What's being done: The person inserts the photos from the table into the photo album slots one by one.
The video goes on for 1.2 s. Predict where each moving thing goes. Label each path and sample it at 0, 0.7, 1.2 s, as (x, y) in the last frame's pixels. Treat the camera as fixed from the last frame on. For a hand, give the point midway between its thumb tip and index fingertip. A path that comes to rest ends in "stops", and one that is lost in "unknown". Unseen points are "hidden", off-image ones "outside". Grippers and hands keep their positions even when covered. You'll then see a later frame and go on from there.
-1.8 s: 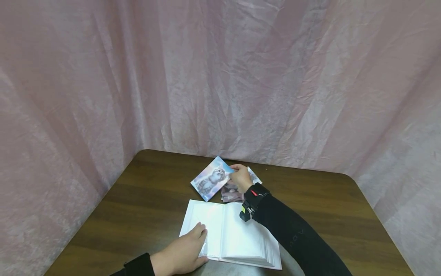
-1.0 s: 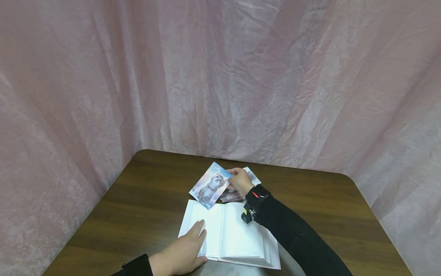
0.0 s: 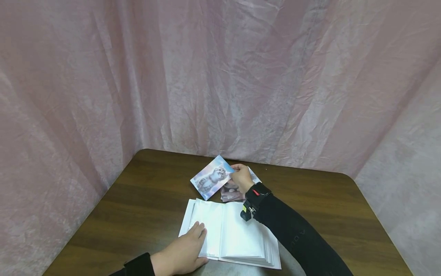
blue pastel kitten photo: (213, 178) (211, 183) (216, 187)

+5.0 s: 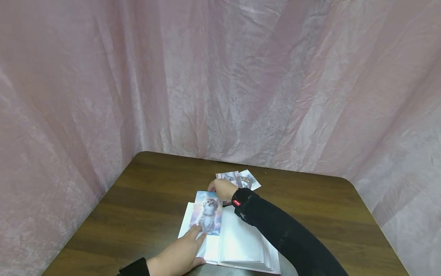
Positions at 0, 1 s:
blue pastel kitten photo: (207, 213) (206, 227)
right hand: (212, 193) (209, 202)

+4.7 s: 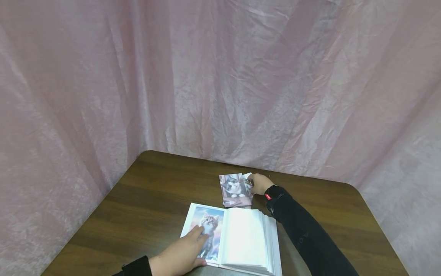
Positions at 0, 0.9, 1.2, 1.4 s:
right hand: (247, 185) (249, 177) (249, 172) (253, 169)

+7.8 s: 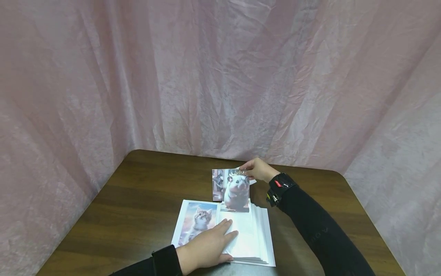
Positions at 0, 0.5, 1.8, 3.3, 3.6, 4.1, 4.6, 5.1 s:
photo of white cat with crown: (236, 190) (236, 198) (236, 215) (236, 225) stops
right hand: (240, 172) (239, 179) (239, 195) (230, 200) (231, 201) (230, 202) (232, 200) (237, 193)

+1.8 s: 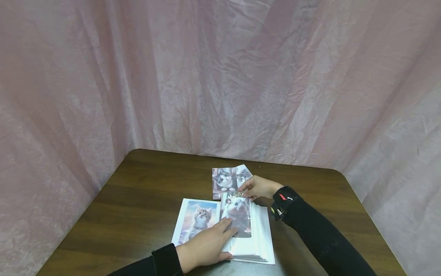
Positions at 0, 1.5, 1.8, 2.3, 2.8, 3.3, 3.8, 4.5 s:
photo of white cat with crown: (236, 214) (236, 223) (236, 224) (236, 226) (236, 225) (235, 224) (231, 210) hidden
left hand: (233, 242) (233, 241) (233, 242) (233, 242) (234, 241) (235, 237) (235, 228) (190, 231)
right hand: (238, 194) (230, 199) (230, 200) (230, 201) (232, 199) (237, 191) (243, 189) (244, 187)

